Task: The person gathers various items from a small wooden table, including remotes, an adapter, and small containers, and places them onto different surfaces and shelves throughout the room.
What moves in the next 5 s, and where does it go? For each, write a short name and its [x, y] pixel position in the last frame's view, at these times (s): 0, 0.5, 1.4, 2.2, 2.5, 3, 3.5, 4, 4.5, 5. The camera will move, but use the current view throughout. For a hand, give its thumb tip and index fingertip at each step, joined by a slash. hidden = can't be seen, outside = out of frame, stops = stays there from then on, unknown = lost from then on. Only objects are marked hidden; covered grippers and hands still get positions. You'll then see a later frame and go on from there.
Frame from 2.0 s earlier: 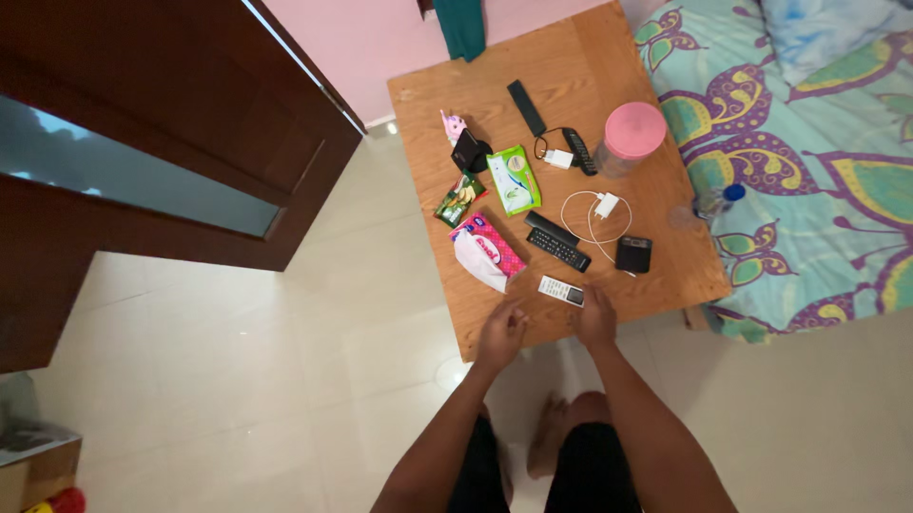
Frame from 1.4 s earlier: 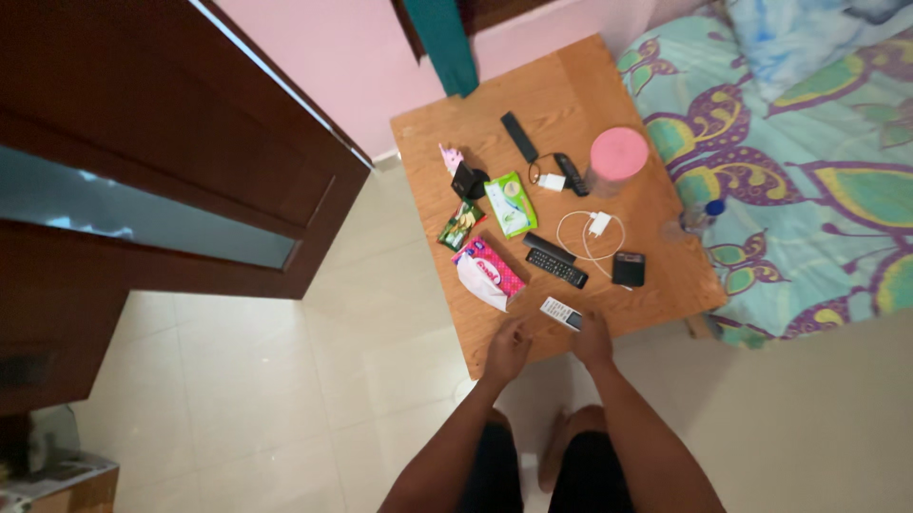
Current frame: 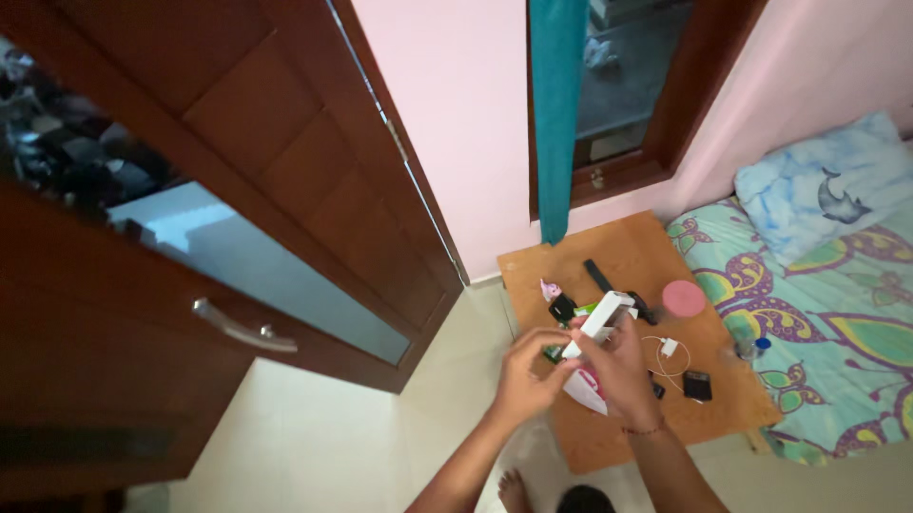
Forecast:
white air-conditioner remote: [596, 323] [599, 278] [614, 74] outside outside outside outside hidden hidden hidden
left hand: [575, 362]/[566, 343] [574, 195]/[576, 172] outside outside outside outside outside [678, 230]/[686, 204] [704, 362]/[712, 337] [762, 402]/[767, 375]
right hand: [577, 333]/[589, 313] [575, 276]/[597, 260] [608, 52]/[626, 30] outside outside outside [606, 7]/outside [724, 223]/[735, 208] [826, 391]/[835, 382] [852, 412]/[855, 403]

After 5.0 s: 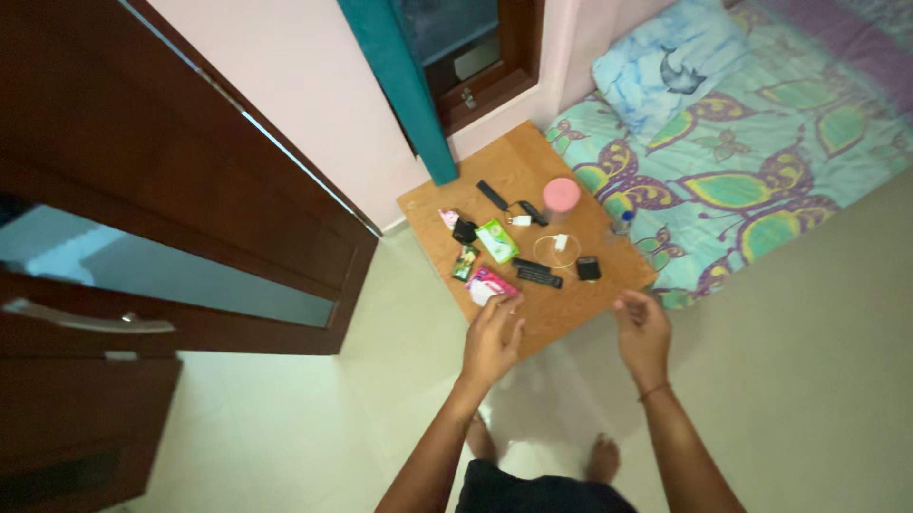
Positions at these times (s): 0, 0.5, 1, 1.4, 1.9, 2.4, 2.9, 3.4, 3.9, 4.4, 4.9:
black TV remote with many buttons: [539, 278] [539, 278] [539, 278] [539, 278] [538, 267] [514, 236] [513, 252] [468, 295] [478, 285] [467, 305] [517, 261]
left hand: [521, 322]/[520, 297] [563, 245]/[554, 227] [548, 224]/[539, 215] [540, 244]/[529, 239] [540, 239]/[532, 254] [516, 194]/[509, 189] [546, 221]/[513, 231] [497, 337]/[479, 342] [491, 320]/[468, 321] [481, 368]/[461, 361] [521, 279]/[516, 272]
right hand: [619, 305]/[623, 296] [606, 232]/[605, 224] [560, 217]/[560, 211] [550, 242]/[549, 234] [545, 242]/[544, 235] [562, 186]/[559, 182] [501, 182]/[486, 188] [476, 274]/[444, 268] [499, 267]/[475, 253] [479, 298]/[461, 291] [529, 205]/[513, 209]

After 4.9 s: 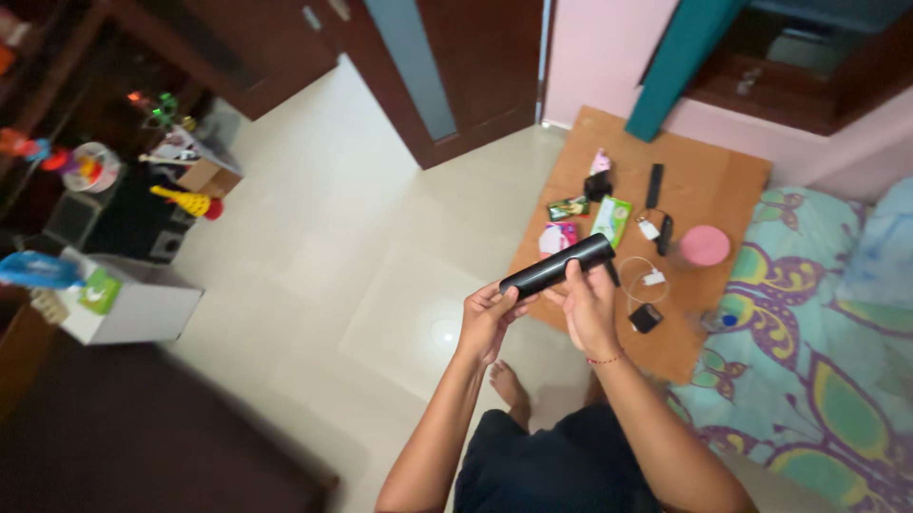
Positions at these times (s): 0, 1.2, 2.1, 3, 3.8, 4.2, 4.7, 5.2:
black TV remote with many buttons: [556, 268] [581, 210] [538, 222] [93, 394] outside outside outside outside
slim black streaming remote: [612, 272] [615, 251] [593, 221] [237, 294] outside outside outside outside
left hand: [514, 289]/[520, 281] [584, 231]/[579, 227] [531, 233]/[537, 234] [181, 374]/[168, 364] outside outside outside outside
right hand: [573, 262]/[565, 250] [609, 253]/[627, 235] [593, 211]/[574, 206] [237, 306]/[219, 284] outside outside outside outside

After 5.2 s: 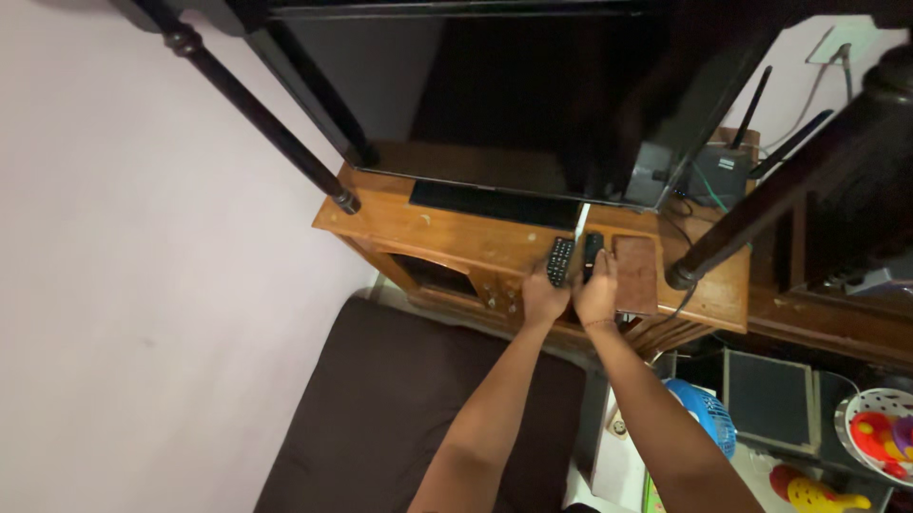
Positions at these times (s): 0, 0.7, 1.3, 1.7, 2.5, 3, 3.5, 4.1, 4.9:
black TV remote with many buttons: [558, 262] [571, 246] [569, 240] [579, 235] [584, 247] [555, 265] [555, 265] hidden hidden
small white pen-like stick: [582, 221] [603, 216] [587, 208] [604, 220] [591, 231] [591, 231] [591, 231] hidden hidden
left hand: [572, 273]/[558, 259] [582, 276]/[566, 251] [579, 284]/[564, 245] [600, 283]/[587, 247] [597, 301]/[597, 268] [570, 355]/[564, 318] [577, 467]/[577, 428] outside unknown
right hand: [580, 273]/[601, 249] [595, 248]/[595, 231] [603, 231]/[604, 232] [634, 234]/[630, 225] [605, 310]/[611, 268] [591, 336]/[613, 302] [622, 494]/[662, 470] outside unknown

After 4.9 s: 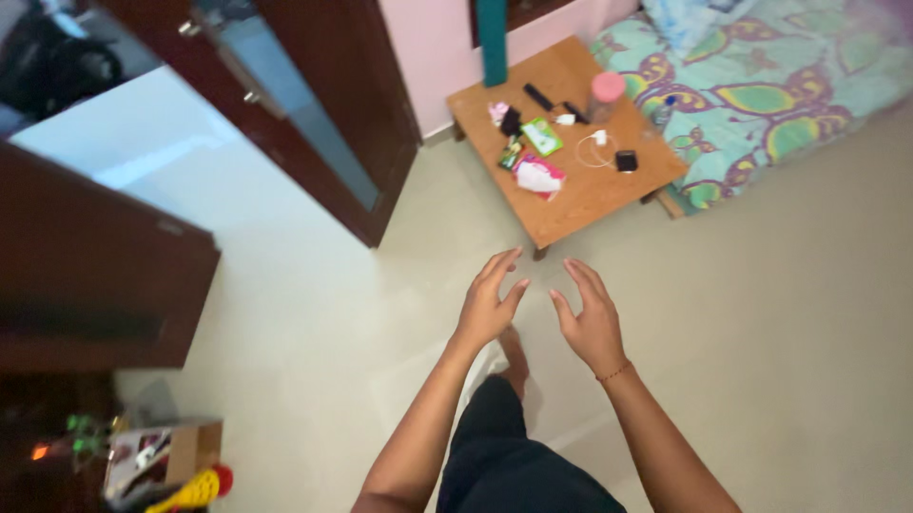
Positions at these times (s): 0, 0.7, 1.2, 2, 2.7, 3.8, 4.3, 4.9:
white charger with white cable: [601, 138] [601, 138] [601, 138] [591, 129] [638, 0] outside outside outside
left hand: [527, 283]/[520, 248] [610, 112]/[609, 87] [601, 78]/[595, 60] [593, 124]/[585, 110] [601, 9]/[598, 0] outside outside outside
right hand: [553, 294]/[567, 262] [647, 122]/[665, 101] [627, 93]/[630, 80] [592, 123]/[591, 118] outside outside outside outside

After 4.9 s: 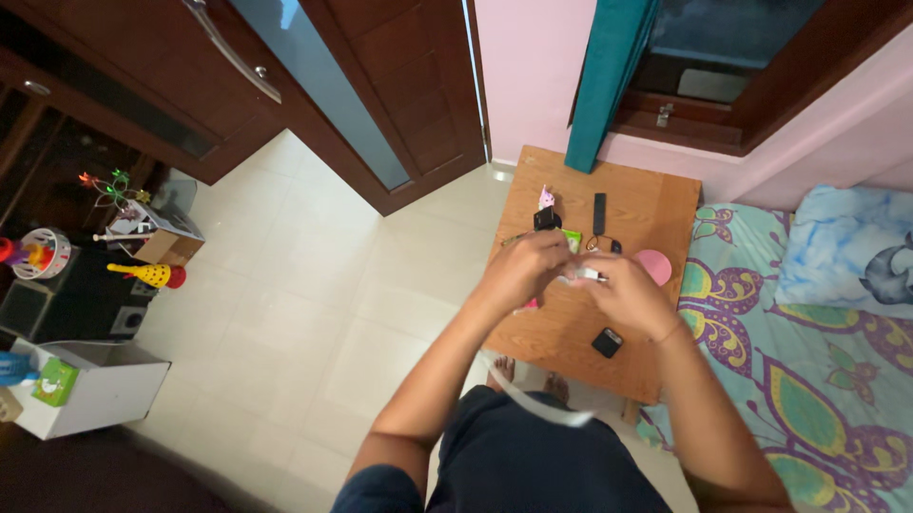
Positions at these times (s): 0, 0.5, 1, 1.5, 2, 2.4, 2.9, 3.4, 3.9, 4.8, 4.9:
white charger with white cable: [582, 274] [607, 232] [586, 283] [611, 232] [600, 260] [579, 278] [578, 257] stops
left hand: [566, 270]/[566, 265] [581, 279]/[588, 266] [565, 267]/[570, 262] [590, 282]/[595, 280] [569, 259]/[583, 254] [582, 250]/[565, 230] [566, 253]/[583, 236] [558, 254]/[560, 246] [561, 261]/[557, 246] [561, 247]/[558, 224] [564, 253]/[564, 227]
right hand: [578, 284]/[570, 275] [606, 245]/[623, 220] [593, 286]/[579, 265] [606, 245]/[623, 222] [594, 270]/[593, 253] [583, 292]/[581, 269] [586, 270]/[582, 242] [601, 260]/[587, 228] [601, 251]/[578, 229] [581, 256]/[574, 235] [583, 256]/[576, 236]

